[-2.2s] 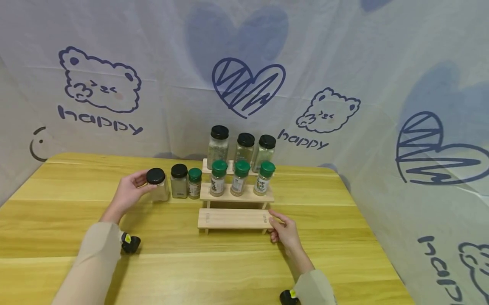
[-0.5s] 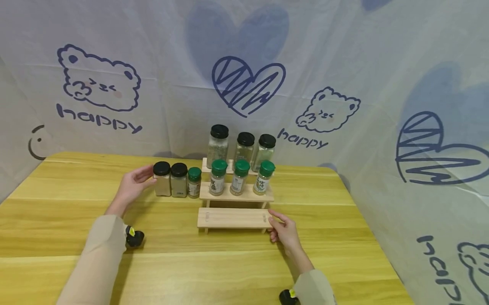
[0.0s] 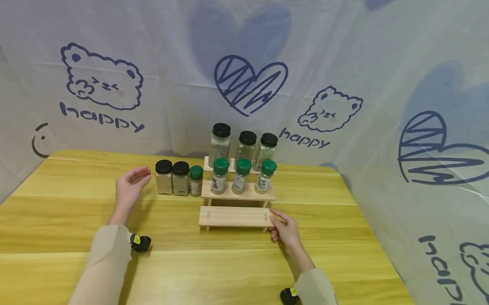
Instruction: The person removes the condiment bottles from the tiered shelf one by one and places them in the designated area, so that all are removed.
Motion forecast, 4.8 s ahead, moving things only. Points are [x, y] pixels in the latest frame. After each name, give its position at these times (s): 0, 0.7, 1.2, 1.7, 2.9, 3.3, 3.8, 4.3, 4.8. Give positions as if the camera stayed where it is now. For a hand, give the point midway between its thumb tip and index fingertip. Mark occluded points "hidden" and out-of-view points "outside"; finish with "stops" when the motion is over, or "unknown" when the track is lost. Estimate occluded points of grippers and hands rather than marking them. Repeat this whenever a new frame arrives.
green-capped spice bottle: [219, 175] [219, 175] [219, 175] [219, 175] [219, 175] [221, 177] [221, 177] [212, 178] [198, 175]
left hand: [154, 171] [161, 174] [172, 179] [188, 178] [216, 167] [222, 168] [224, 170] [216, 169] [202, 166]

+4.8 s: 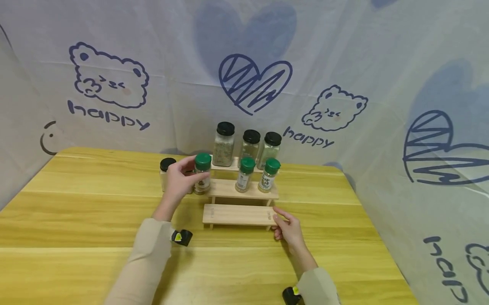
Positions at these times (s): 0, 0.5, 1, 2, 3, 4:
green-capped spice bottle: [202, 173] [196, 177] [197, 183] [197, 190] stops
left hand: [207, 165] [199, 169] [198, 176] [198, 184] [198, 184] [195, 187]

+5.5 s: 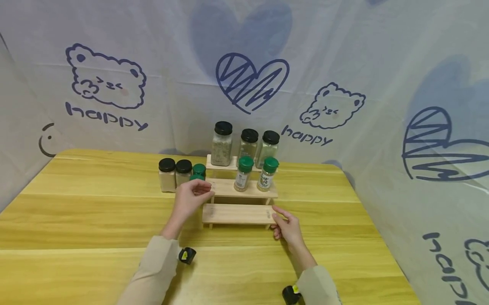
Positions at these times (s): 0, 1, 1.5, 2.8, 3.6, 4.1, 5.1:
green-capped spice bottle: [243, 174] [243, 174] [243, 174] [244, 174] [244, 175] [239, 176] [225, 180]
left hand: [213, 187] [230, 172] [239, 164] [247, 163] [246, 163] [240, 163] [227, 169]

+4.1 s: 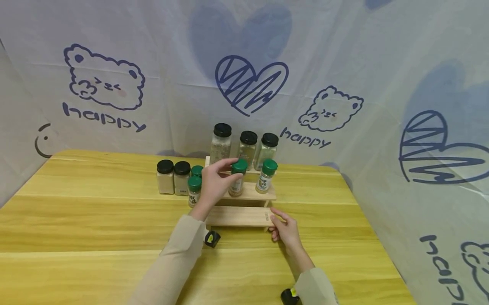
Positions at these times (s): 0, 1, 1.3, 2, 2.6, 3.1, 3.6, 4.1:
green-capped spice bottle: [238, 178] [224, 182] [218, 186] [205, 190] [192, 193] [182, 192] stops
left hand: [239, 165] [226, 171] [218, 175] [205, 178] [192, 181] [182, 181] stops

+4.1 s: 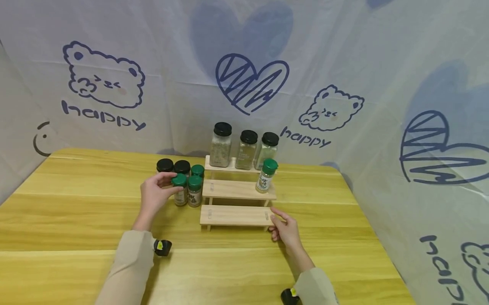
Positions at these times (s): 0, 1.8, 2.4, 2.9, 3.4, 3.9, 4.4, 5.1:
left hand: [182, 179] [177, 179] [189, 181] [205, 182] [222, 182] [233, 178] [244, 173] [263, 164]

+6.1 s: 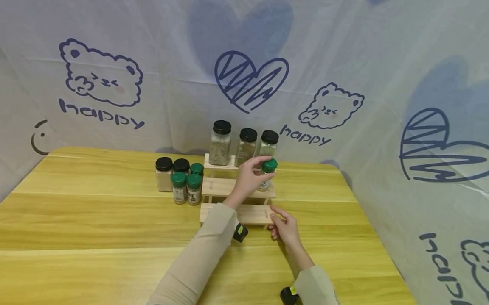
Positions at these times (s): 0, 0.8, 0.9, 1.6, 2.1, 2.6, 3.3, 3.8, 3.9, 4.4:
green-capped spice bottle: [266, 175] [266, 176] [266, 176] [256, 178] [248, 179] [238, 182] [219, 184] [203, 184] [199, 184] [184, 185]
left hand: [270, 165] [269, 166] [269, 166] [258, 167] [251, 168] [240, 170] [221, 173] [205, 173] [201, 173] [187, 175]

